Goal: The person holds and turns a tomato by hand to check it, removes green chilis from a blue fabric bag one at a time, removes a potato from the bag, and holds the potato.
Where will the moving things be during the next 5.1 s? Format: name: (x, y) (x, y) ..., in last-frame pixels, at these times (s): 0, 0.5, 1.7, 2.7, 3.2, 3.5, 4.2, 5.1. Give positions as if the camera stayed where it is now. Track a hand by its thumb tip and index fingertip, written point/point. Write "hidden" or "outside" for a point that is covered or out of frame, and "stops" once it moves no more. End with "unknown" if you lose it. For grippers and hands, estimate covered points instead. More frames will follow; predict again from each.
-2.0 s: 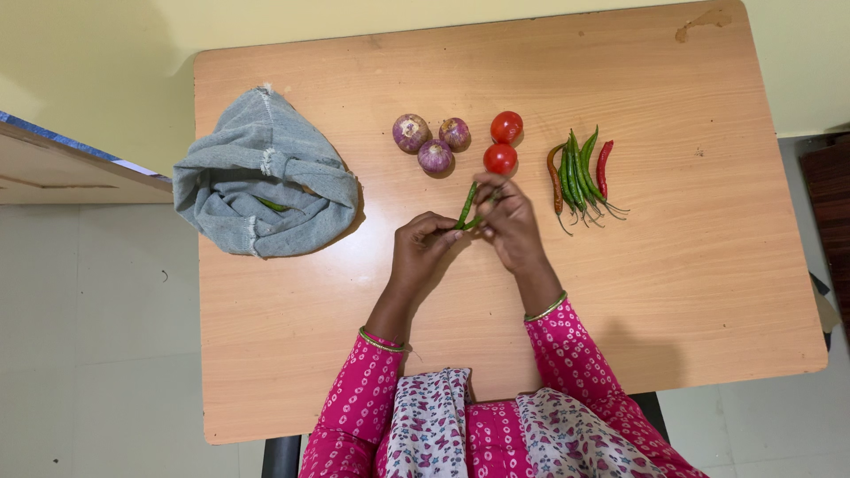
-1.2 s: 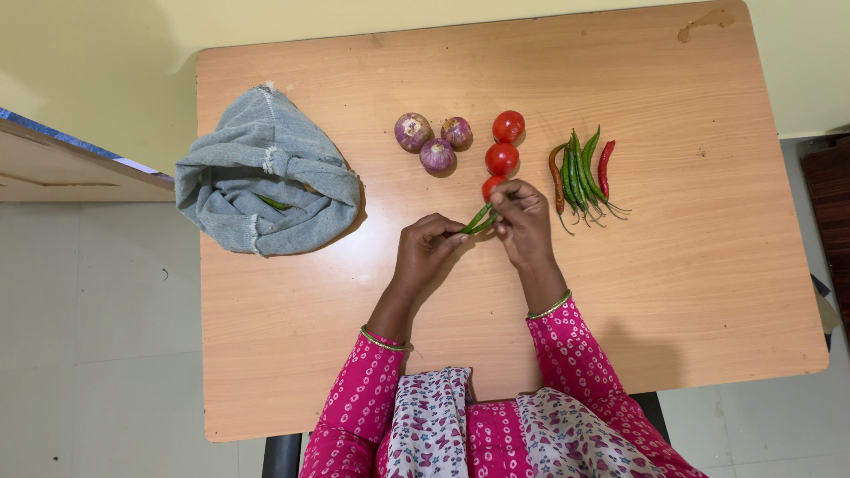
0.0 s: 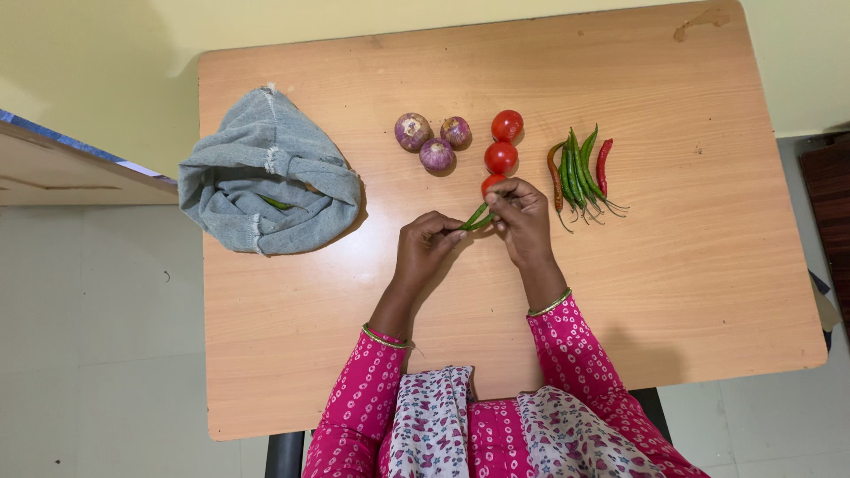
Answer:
pair of green chilies: (478, 218) (465, 200) (479, 198) (472, 195) (521, 176) (587, 154) (598, 157) (581, 175)
left hand: (465, 235)/(464, 229) (456, 223)/(455, 216) (468, 223)/(469, 222) (465, 220)/(463, 218) (463, 216)/(465, 206) (459, 218)/(461, 208) (459, 218)/(461, 208) (292, 218)/(267, 195)
right hand: (489, 195)/(491, 190) (471, 210)/(473, 187) (463, 216)/(467, 209) (460, 216)/(463, 212) (502, 188)/(503, 185) (570, 164)/(576, 165) (588, 172)/(602, 165) (423, 250)/(420, 240)

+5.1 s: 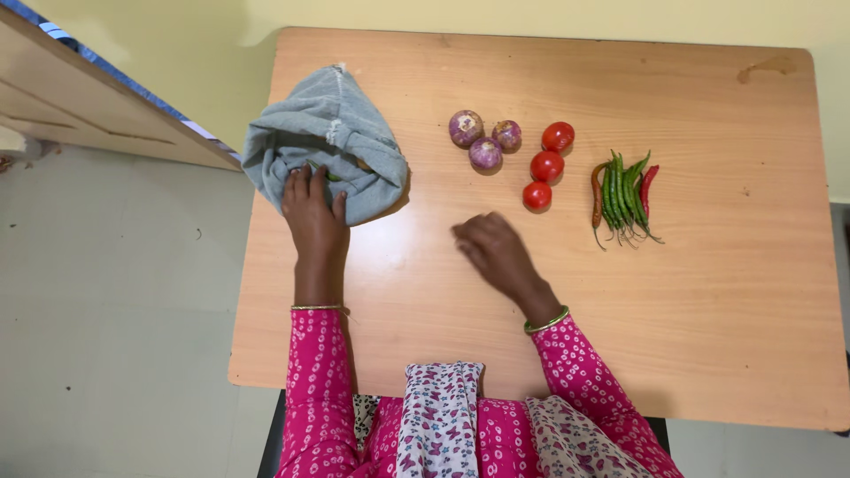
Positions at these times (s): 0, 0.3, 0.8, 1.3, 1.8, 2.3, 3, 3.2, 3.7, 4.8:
potato: hidden hidden hidden (363, 148) (330, 154) (486, 208) (486, 213) (478, 208) (469, 198) (471, 198)
left hand: (340, 193)/(322, 166) (338, 191)/(324, 178) (397, 165)/(375, 131) (383, 152)/(358, 126) (328, 163)/(311, 142) (498, 223)/(484, 186) (474, 205)/(485, 188) (460, 201)/(475, 191) (469, 204)/(462, 192) (478, 207)/(458, 176)
right hand: (461, 243)/(460, 233) (448, 248)/(444, 236) (448, 247)/(444, 236) (450, 245)/(446, 236) (449, 245)/(446, 234) (473, 228)/(497, 179) (471, 234)/(493, 181) (465, 234)/(489, 175) (463, 241)/(470, 192) (472, 233)/(492, 179)

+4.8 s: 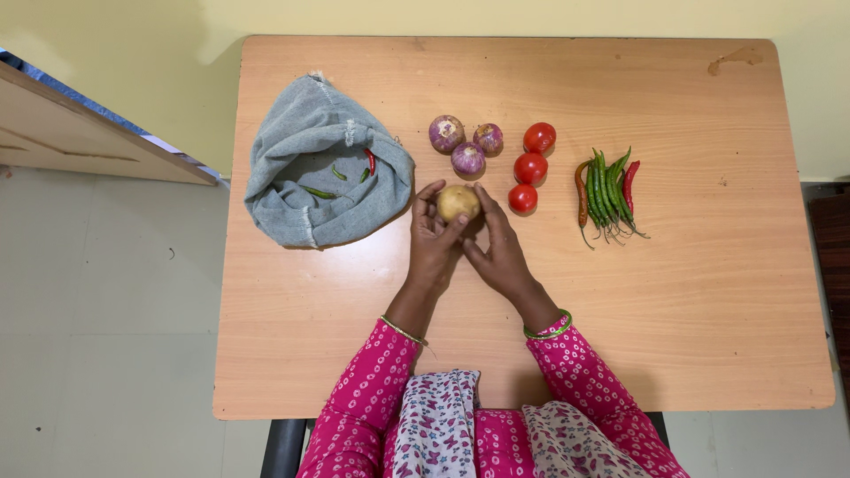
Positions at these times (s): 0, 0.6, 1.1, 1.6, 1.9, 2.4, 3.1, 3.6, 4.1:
potato: (458, 204) (477, 222) (460, 206) (438, 202) (454, 208) (481, 225) (456, 203) (470, 210) (481, 221)
left hand: (466, 214)/(443, 183) (489, 236)/(474, 196) (470, 219)/(450, 182) (446, 205)/(430, 186) (463, 214)/(448, 197) (490, 236)/(477, 208) (460, 211)/(446, 186) (479, 226)/(466, 191) (484, 233)/(476, 199)
right hand: (461, 240)/(478, 184) (466, 238)/(473, 196) (462, 238)/(472, 189) (450, 248)/(459, 194) (453, 252)/(455, 200) (463, 243)/(477, 200) (453, 245)/(473, 186) (460, 248)/(465, 196) (464, 240)/(479, 190)

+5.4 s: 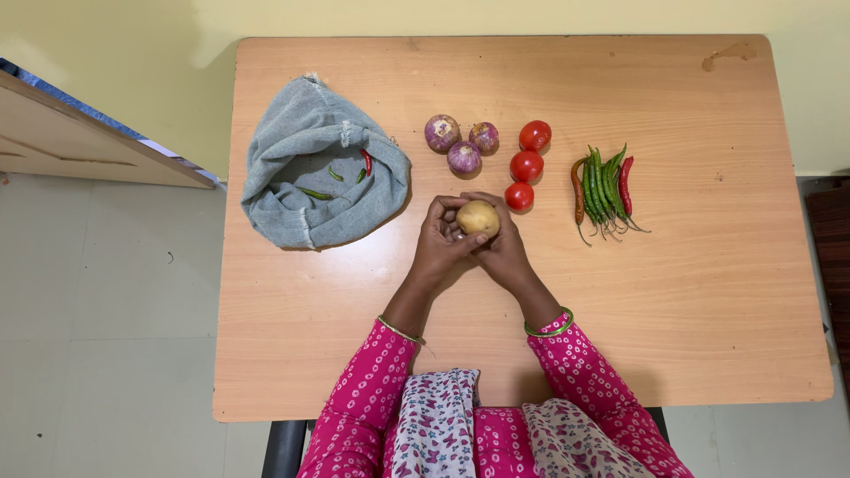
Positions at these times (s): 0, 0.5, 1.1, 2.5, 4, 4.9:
potato: (478, 220) (445, 196) (472, 211) (471, 208) (477, 218) (445, 194)
left hand: (485, 234)/(467, 204) (448, 206)/(435, 180) (471, 222)/(469, 187) (472, 224)/(463, 191) (477, 230)/(468, 196) (447, 207)/(432, 182)

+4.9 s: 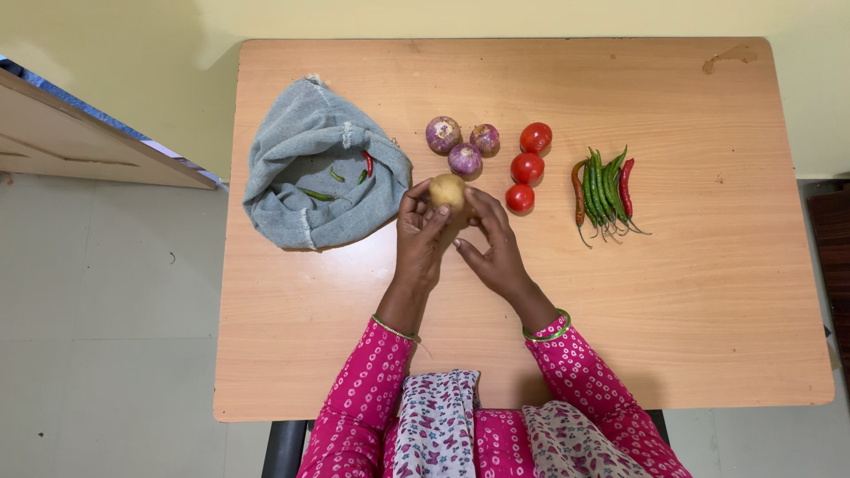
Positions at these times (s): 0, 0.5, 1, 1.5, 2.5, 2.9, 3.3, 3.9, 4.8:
potato: (446, 194) (481, 220) (465, 211) (464, 230) (456, 209) (475, 226) (477, 228) (449, 208) (453, 206)
left hand: (448, 207)/(433, 183) (480, 235)/(471, 202) (451, 212)/(456, 192) (470, 221)/(473, 200) (443, 205)/(447, 191) (474, 224)/(479, 209) (468, 223)/(477, 211) (431, 203)/(442, 198) (433, 205)/(444, 198)
right hand: (453, 243)/(461, 192) (462, 238)/(474, 195) (457, 237)/(472, 187) (460, 252)/(460, 210) (454, 249)/(473, 190) (465, 250)/(473, 196) (464, 249)/(472, 202) (448, 252)/(470, 191) (448, 252)/(472, 189)

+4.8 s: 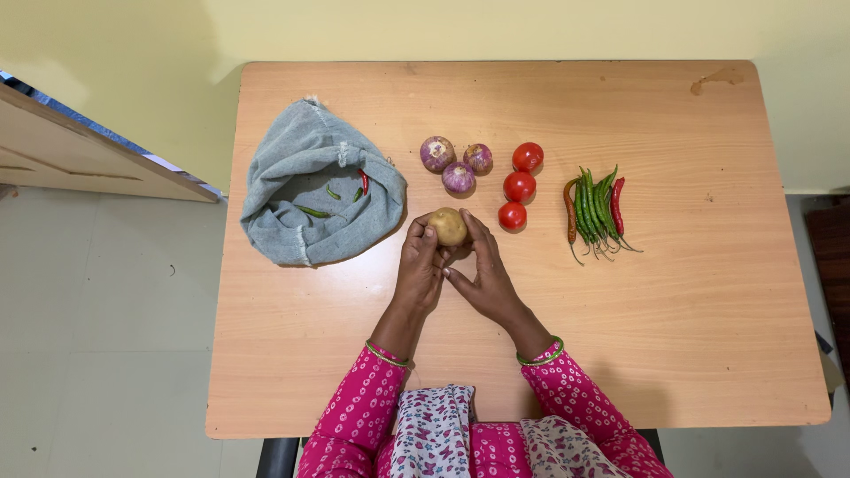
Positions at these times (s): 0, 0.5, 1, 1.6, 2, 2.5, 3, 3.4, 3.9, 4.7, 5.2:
potato: (448, 227) (467, 241) (466, 240) (458, 232) (472, 245) (457, 232) (473, 248) (455, 233) (470, 248) (449, 230) (470, 248)
left hand: (429, 225)/(439, 218) (457, 241)/(462, 216) (457, 239)/(463, 218) (452, 235)/(451, 212) (469, 250)/(467, 224) (453, 236)/(449, 212) (471, 255)/(466, 228) (456, 244)/(443, 215) (475, 260)/(466, 227) (457, 243)/(442, 213) (478, 263)/(461, 215)
right hand: (443, 272)/(466, 211) (456, 264)/(469, 212) (454, 263)/(470, 211) (449, 272)/(462, 220) (460, 265)/(471, 216) (454, 265)/(470, 212) (460, 264)/(468, 217) (456, 263)/(469, 212) (457, 265)/(461, 227) (453, 267)/(451, 223) (457, 264)/(459, 227)

